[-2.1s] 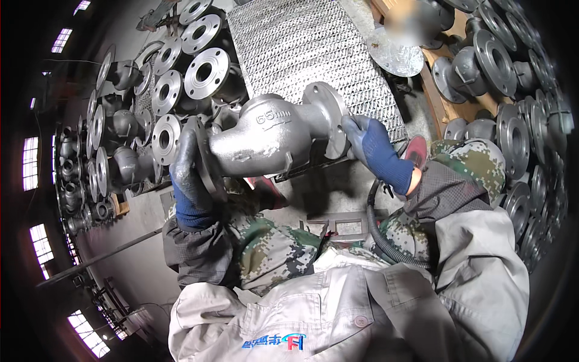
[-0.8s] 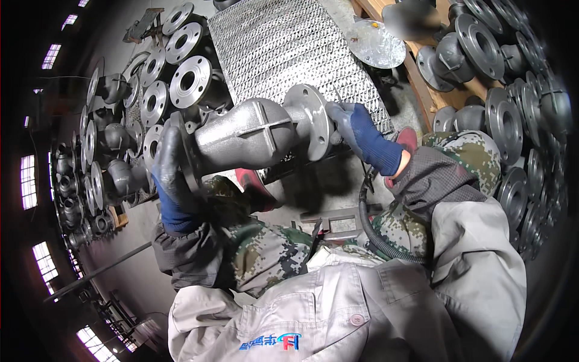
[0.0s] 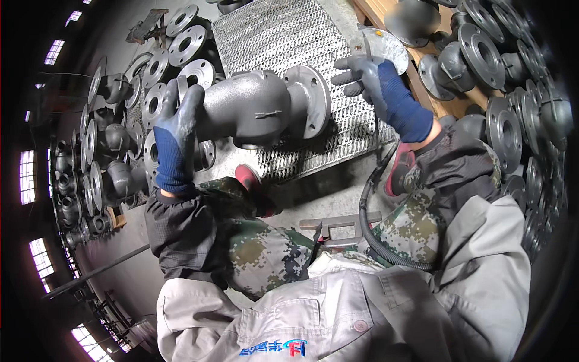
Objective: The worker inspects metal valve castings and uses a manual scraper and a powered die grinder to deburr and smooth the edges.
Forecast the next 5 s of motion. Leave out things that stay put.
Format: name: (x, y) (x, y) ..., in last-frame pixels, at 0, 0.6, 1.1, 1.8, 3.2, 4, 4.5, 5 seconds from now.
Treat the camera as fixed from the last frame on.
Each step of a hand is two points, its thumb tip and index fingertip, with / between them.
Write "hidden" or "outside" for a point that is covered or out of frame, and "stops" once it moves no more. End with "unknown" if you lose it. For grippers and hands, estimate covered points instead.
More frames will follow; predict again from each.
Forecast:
gray flanged valve casting: (253, 109) (263, 111) (248, 118) (248, 135) (319, 124) (264, 160) (267, 141) (270, 107)
thin metal hand scraper: (372, 95) (336, 81) (299, 112) (327, 101) hidden hidden (363, 179) (347, 156)
left hand: (197, 99)/(180, 83) (189, 97)/(190, 76) (199, 112)/(182, 96) (194, 130)/(211, 126) (239, 115)/(252, 111) (199, 166)/(194, 146) (165, 148)/(163, 113) (218, 126)/(213, 86)
right hand: (354, 59)/(337, 65) (302, 43)/(284, 63) (226, 54)/(234, 75) (294, 88)/(290, 103) (391, 77)/(379, 75) (324, 123)/(317, 116) (347, 127)/(344, 126) (340, 113)/(334, 114)

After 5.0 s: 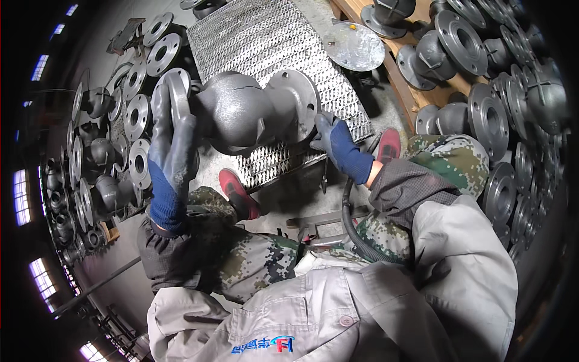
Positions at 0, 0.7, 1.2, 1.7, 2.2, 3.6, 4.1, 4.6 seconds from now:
gray flanged valve casting: (242, 112) (223, 160) (217, 139) (218, 112) (222, 146) (274, 120) (283, 124) (254, 149)
thin metal hand scraper: (326, 154) (322, 150) (314, 145) (307, 141) (325, 146) (346, 80) (360, 75) (352, 89)
left hand: (191, 137)/(182, 100) (143, 170)/(166, 157) (130, 161)/(131, 136) (192, 139)/(151, 106) (174, 169)/(162, 144) (234, 96)/(244, 89) (244, 110)/(260, 104) (205, 141)/(233, 130)
right hand: (316, 112)/(311, 113) (301, 110)/(294, 109) (305, 81)/(292, 81) (297, 105)/(287, 103) (301, 110)/(294, 114) (318, 72)/(314, 74) (332, 103)/(326, 87) (311, 91)/(297, 95)

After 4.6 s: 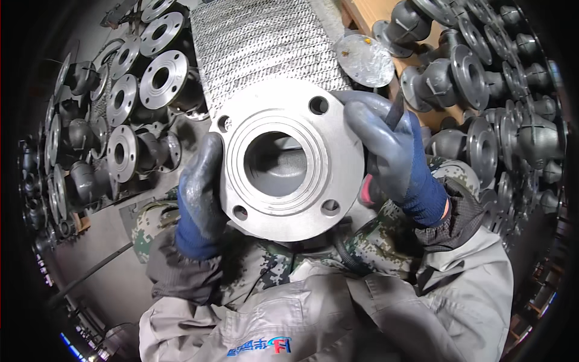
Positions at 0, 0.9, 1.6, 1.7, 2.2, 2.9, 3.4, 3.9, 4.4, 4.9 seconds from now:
gray flanged valve casting: (285, 163) (305, 122) (525, 217) (524, 213) (525, 195) (524, 200) stops
gray flanged valve casting: (141, 152) (141, 152) (141, 152) (141, 152) (141, 152) (141, 152) (142, 148) (151, 158) (160, 169) (166, 166)
thin metal hand scraper: (394, 116) hidden hidden (546, 261) (534, 217) (517, 245) (323, 234) (242, 174) (209, 148) (213, 141)
left hand: (215, 141)/(247, 131) (223, 83)/(244, 65) (551, 207)/(563, 203) (548, 216)/(560, 221) (563, 205)/(564, 199) (358, 124)/(342, 112) (151, 137)/(136, 139) (171, 156)/(145, 139) (141, 166)/(133, 172) (149, 165)/(146, 153)
right hand: (355, 109)/(333, 108) (422, 111)/(409, 108) (553, 232)/(558, 223) (546, 240)/(553, 235) (556, 216)/(558, 207) unknown

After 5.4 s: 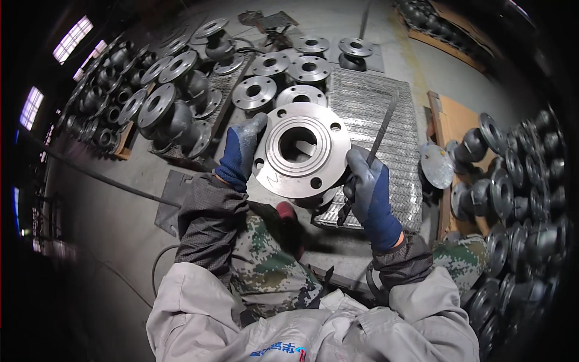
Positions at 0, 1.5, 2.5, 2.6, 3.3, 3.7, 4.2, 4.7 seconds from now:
gray flanged valve casting: (301, 154) (404, 163) (401, 175) (401, 173) (378, 166) (340, 167) (345, 156) (359, 143)
thin metal hand scraper: (371, 156) (448, 147) (421, 177) (418, 176) (431, 157) (391, 209) (390, 188) (386, 182)
left hand: (268, 120)/(274, 128) (392, 134)/(392, 143) (371, 144)/(368, 133) (369, 152)/(370, 134) (328, 159)/(349, 122) (274, 170)/(284, 126) (297, 141)/(292, 114) (333, 128)/(329, 94)
right hand: (354, 156)/(342, 166) (432, 167)/(426, 161) (408, 180)/(395, 191) (406, 178)/(394, 190) (431, 136)/(405, 138) (384, 199)/(373, 201) (380, 184)/(369, 186) (379, 173)/(371, 174)

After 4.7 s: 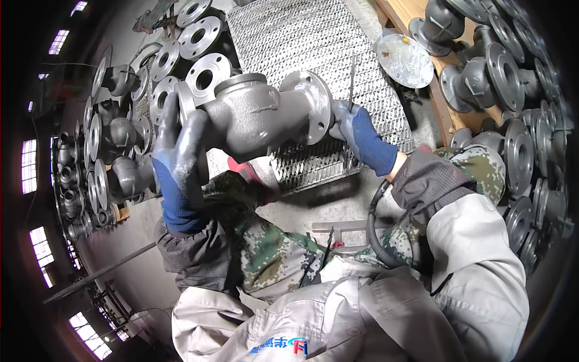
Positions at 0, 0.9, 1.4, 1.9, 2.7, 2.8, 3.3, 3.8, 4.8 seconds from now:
gray flanged valve casting: (253, 116) (257, 147) (251, 142) (252, 123) (259, 152) (259, 151) (258, 123) (255, 123) (299, 107)
thin metal hand scraper: (350, 110) (348, 114) (349, 122) (345, 107) (354, 101) (353, 99) (361, 96) (372, 90) hidden
left hand: (210, 122)/(184, 86) (199, 175)/(189, 154) (175, 153)/(187, 136) (179, 158)/(167, 125) (196, 168)/(194, 148) (175, 156)/(196, 144) (190, 126)/(182, 101) (207, 129)/(186, 100) (285, 130)/(305, 97)
right hand: (336, 104)/(329, 108) (331, 119)/(324, 122) (333, 122)/(326, 118) (328, 108)/(320, 106) (335, 105)/(324, 109) (335, 102)/(322, 105) (341, 93)/(329, 93) (352, 79)/(341, 80) (335, 71)/(318, 83)

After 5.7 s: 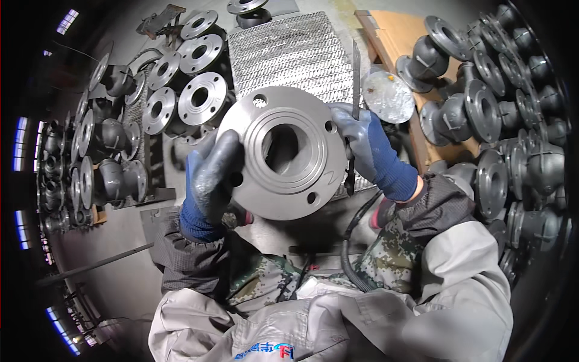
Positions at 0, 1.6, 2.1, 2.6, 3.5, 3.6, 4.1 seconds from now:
gray flanged valve casting: (282, 154) (281, 158) (266, 168) (271, 134) (252, 179) (257, 179) (261, 182)
thin metal hand scraper: (356, 113) (367, 114) (345, 142) (350, 142) (339, 156) (369, 156) hidden
left hand: (228, 133)/(245, 150) (220, 158)/(207, 125) (194, 163)/(190, 133) (209, 130)/(198, 90) (186, 189)/(175, 168) (191, 188)/(183, 163) (184, 186)/(208, 161)
right hand: (334, 110)/(317, 120) (350, 117)/(332, 115) (323, 138)/(314, 137) (336, 135)/(331, 140) (325, 150)/(319, 158) (362, 131)/(348, 139) (368, 210)/(370, 209)

